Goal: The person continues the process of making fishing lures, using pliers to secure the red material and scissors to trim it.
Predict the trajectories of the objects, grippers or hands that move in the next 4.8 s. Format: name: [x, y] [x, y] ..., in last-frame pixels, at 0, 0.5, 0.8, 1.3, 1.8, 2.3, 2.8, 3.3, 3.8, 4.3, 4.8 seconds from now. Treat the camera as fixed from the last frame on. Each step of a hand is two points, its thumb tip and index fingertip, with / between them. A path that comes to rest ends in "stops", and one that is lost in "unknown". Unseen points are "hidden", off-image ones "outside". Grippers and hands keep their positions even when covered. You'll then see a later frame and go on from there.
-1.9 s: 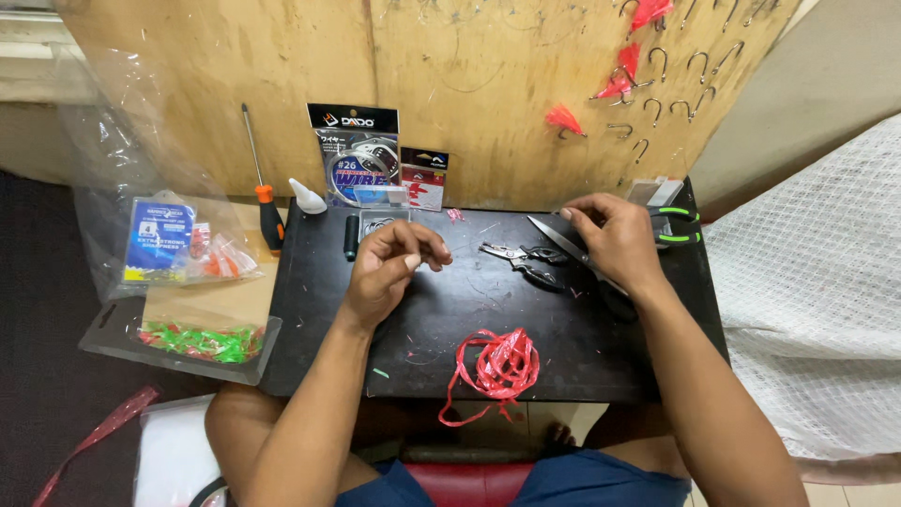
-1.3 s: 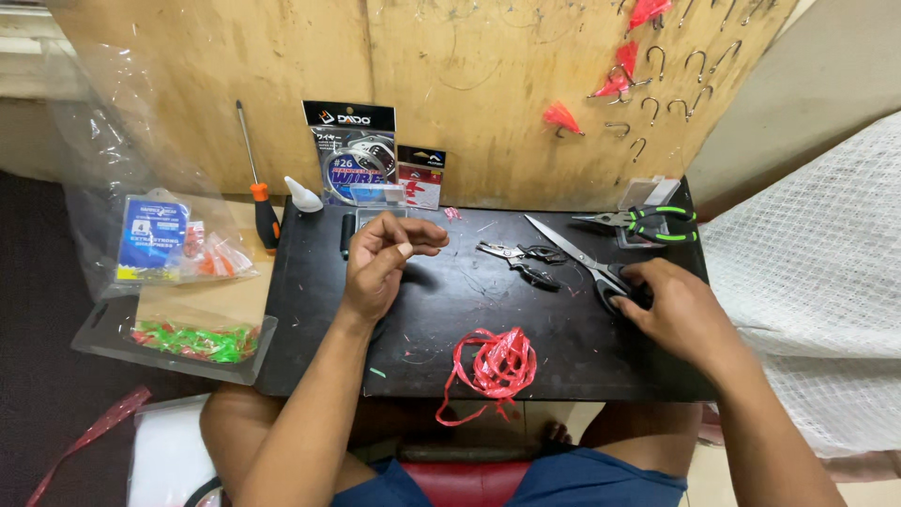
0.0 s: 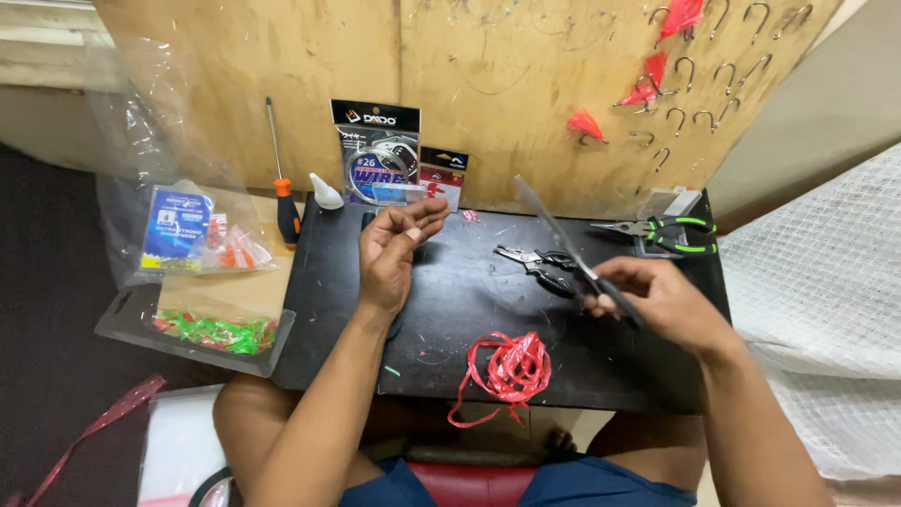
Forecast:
black-handled scissors: [586, 268] [494, 286] [494, 285] [596, 257] [615, 263] [612, 257] [612, 257] [612, 257] [612, 257] [612, 257] [614, 265]
bundle of red plastic string: [514, 369] [514, 369] [514, 369] [514, 369] [514, 369] [514, 369] [514, 369] [514, 369] [509, 369] [504, 314] [508, 320]
thin fishing line: [427, 227] [425, 231] [426, 232] hidden hidden hidden [472, 238] [493, 229] [434, 167] [402, 159] [460, 191]
left hand: [417, 228]/[411, 235] [422, 232]/[413, 239] [423, 234]/[413, 242] [416, 243]/[414, 242] [415, 246]/[421, 236] [417, 250]/[424, 242] [433, 247]/[435, 242] [486, 236]/[487, 232] [429, 169]/[433, 175] [390, 163]/[392, 176] [455, 191]/[455, 190]
right hand: [594, 301]/[585, 285] [521, 315]/[518, 314] [523, 313]/[521, 312] [627, 281]/[632, 260] [647, 290]/[659, 285] [537, 257]/[533, 233] [499, 222]/[491, 228] [501, 226]/[496, 232] [516, 384]/[495, 322] [516, 335]/[503, 283] [645, 297]/[653, 268]

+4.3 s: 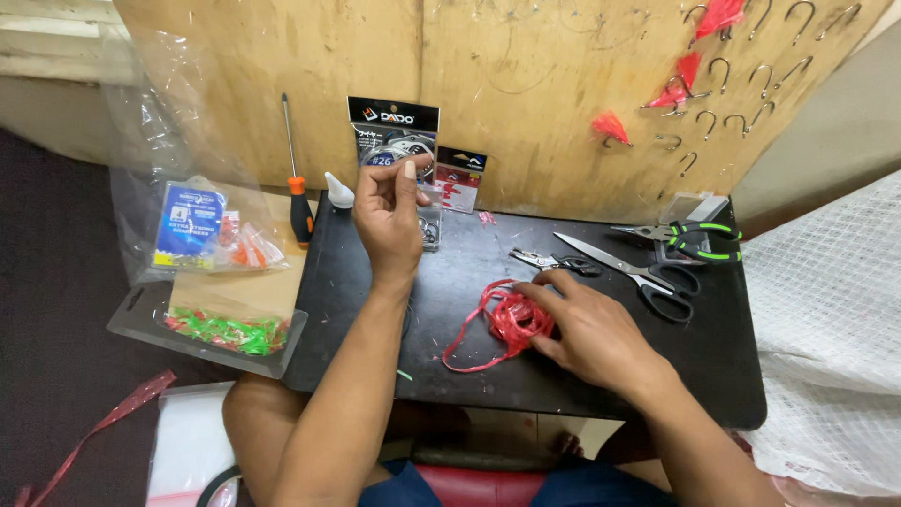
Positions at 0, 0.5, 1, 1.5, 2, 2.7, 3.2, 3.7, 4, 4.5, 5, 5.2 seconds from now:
black-handled scissors: [631, 272] [636, 274] [690, 289] [584, 227] [555, 225] [548, 236] [550, 240] [556, 237] [605, 225] [629, 265] stops
thin fishing line: [418, 161] [477, 195] [478, 195] [477, 194] [472, 201] [471, 212] [469, 214] [473, 213] [483, 214] [487, 210] hidden hidden
left hand: [406, 165]/[408, 178] [471, 194]/[472, 193] [474, 193]/[470, 195] [471, 193]/[466, 178] [463, 196]/[465, 192] [469, 209]/[472, 208] [469, 212]/[470, 212] [469, 208]/[471, 209] [478, 212]/[481, 206] [481, 212]/[483, 212] [484, 214]/[485, 208] [497, 223]/[487, 221]
right hand: [531, 342]/[518, 289] [663, 304]/[671, 275] [721, 339]/[740, 313] [584, 265]/[602, 225] [566, 250]/[581, 221] [562, 257]/[571, 228] [562, 262]/[569, 236] [570, 257]/[579, 233] [612, 255]/[626, 231] [652, 298]/[672, 294] [550, 336]/[549, 312] [512, 376]/[504, 353]

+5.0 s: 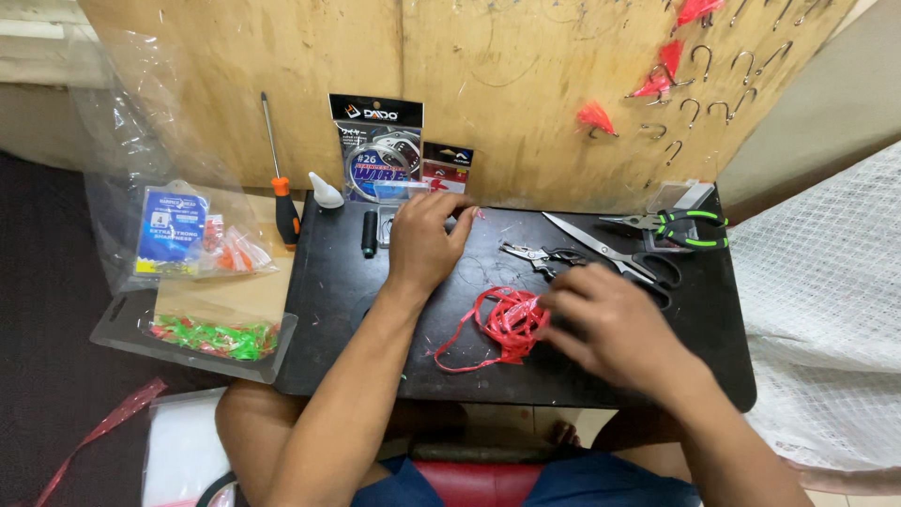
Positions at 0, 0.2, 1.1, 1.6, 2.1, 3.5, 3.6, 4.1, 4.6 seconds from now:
black-handled scissors: [618, 258] [618, 258] [618, 258] [618, 258] [618, 258] [620, 262] [622, 263] [616, 298] [572, 286]
bundle of red plastic string: [512, 321] [504, 330] [545, 290] [486, 257] [472, 265] [480, 268] [479, 268] [472, 262] [485, 278]
left hand: [472, 210]/[473, 204] [486, 218]/[476, 217] [523, 282]/[494, 227] [489, 227]/[483, 221] [496, 250]/[468, 267] [502, 233]/[509, 232] [499, 232]/[505, 231] [498, 228]/[498, 224] [514, 243]/[517, 242]
right hand: [543, 331]/[541, 307] [507, 372]/[498, 349] [571, 289]/[567, 278] [661, 247]/[652, 241] [632, 275]/[625, 265] [647, 294]/[648, 260] [651, 299]/[649, 261] [616, 348]/[628, 283] [575, 338]/[583, 275]

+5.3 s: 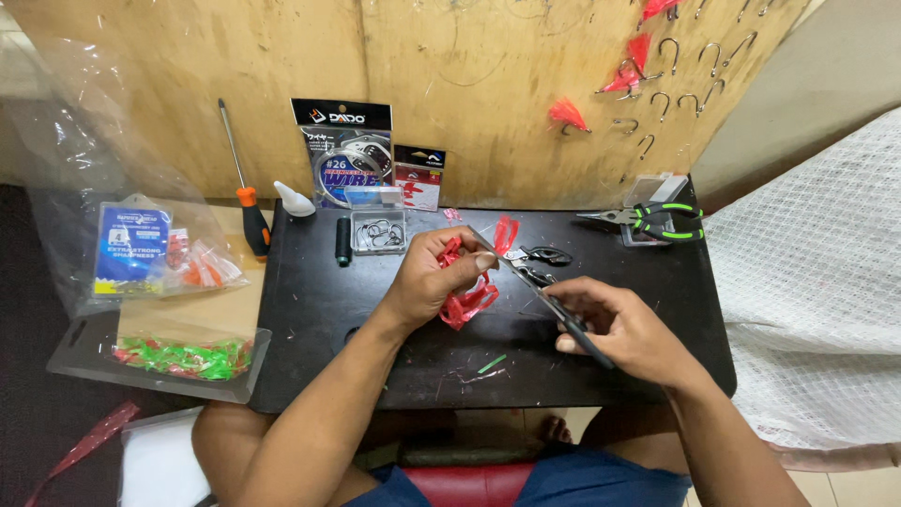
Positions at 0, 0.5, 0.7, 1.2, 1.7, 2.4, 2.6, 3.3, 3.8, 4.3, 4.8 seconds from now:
black-handled scissors: [542, 293] [545, 303] [542, 298] [537, 318] [537, 331] [537, 329] [534, 325] [529, 320] [609, 258] [612, 267] [616, 272]
bundle of red plastic string: [465, 290] [460, 296] [464, 294] [463, 300] [471, 321] [476, 322] [477, 319] [475, 317] [465, 277] [477, 275] [485, 276]
left hand: [490, 258]/[490, 262] [491, 264]/[487, 269] [491, 260]/[490, 260] [465, 280]/[504, 234] [488, 288]/[506, 277] [506, 290]/[510, 294] [504, 284]/[510, 288] [498, 275]/[504, 279] [469, 225]/[479, 222] [484, 241]/[495, 234] [496, 244]/[506, 235]
right hand: [554, 345]/[545, 296] [555, 348]/[541, 300] [555, 344]/[545, 303] [566, 365]/[536, 335] [574, 378]/[535, 349] [556, 376]/[527, 340] [550, 372]/[522, 332] [543, 372]/[524, 335] [621, 295]/[623, 249] [638, 307]/[654, 286] [500, 255]/[506, 237]

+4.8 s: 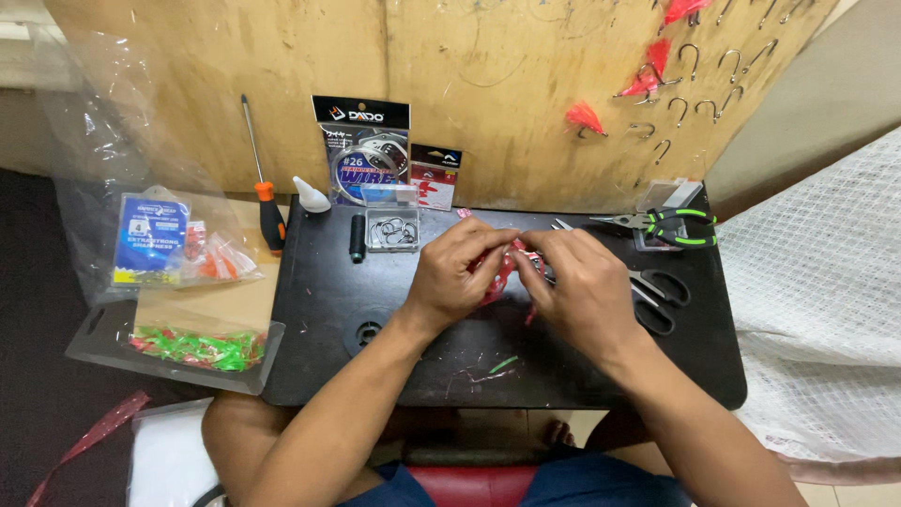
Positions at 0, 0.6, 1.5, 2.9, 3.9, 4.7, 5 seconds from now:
bundle of red plastic string: [497, 275] [484, 267] [480, 253] [494, 278] [450, 250] [252, 263] [236, 266]
short red plastic strip: hidden [520, 220] [538, 213] hidden [524, 226] [510, 236] [477, 270]
left hand: [509, 243]/[520, 234] [502, 237]/[500, 191] [482, 221]/[474, 187] [513, 253]/[513, 238] [383, 179]/[422, 182] [157, 208]/[191, 229] [138, 205]/[177, 231]
right hand: [512, 254]/[519, 237] [525, 227]/[524, 222] [542, 220]/[546, 217] [516, 248]/[519, 246] [538, 230]/[539, 233] [527, 238]/[529, 243] [491, 274]/[477, 272]

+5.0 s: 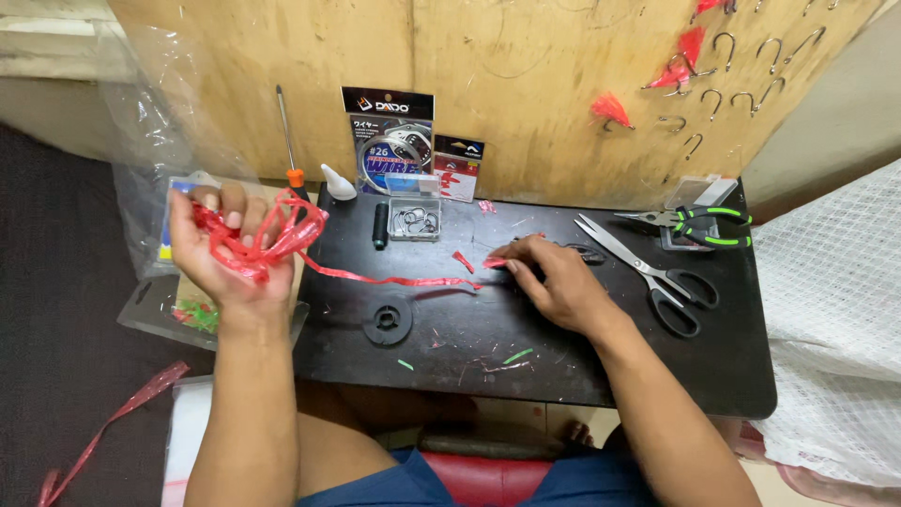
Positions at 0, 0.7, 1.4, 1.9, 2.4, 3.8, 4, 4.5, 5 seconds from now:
bundle of red plastic string: [258, 241] [273, 258] [421, 267] stops
short red plastic strip: [496, 262] [550, 216] [541, 223] [534, 228] [533, 230] [513, 249] [508, 255] [499, 259] hidden
metal fishing hook: hidden hidden hidden hidden [418, 202] [475, 241] [477, 246] hidden hidden
left hand: [181, 187]/[214, 212] [177, 198]/[215, 208] [406, 222]/[412, 219] [404, 219]/[404, 215] [414, 207]/[406, 198] [508, 245]/[503, 236] [499, 250]/[500, 243] [496, 250]/[501, 247] [525, 266]/[534, 247]
right hand: [510, 266]/[495, 264] [563, 222]/[566, 221] [554, 226]/[558, 228] [549, 229]/[550, 229] [549, 229]/[548, 231] [526, 248]/[525, 248] [523, 249]/[522, 250] [515, 254]/[515, 253] [526, 251]/[526, 251]

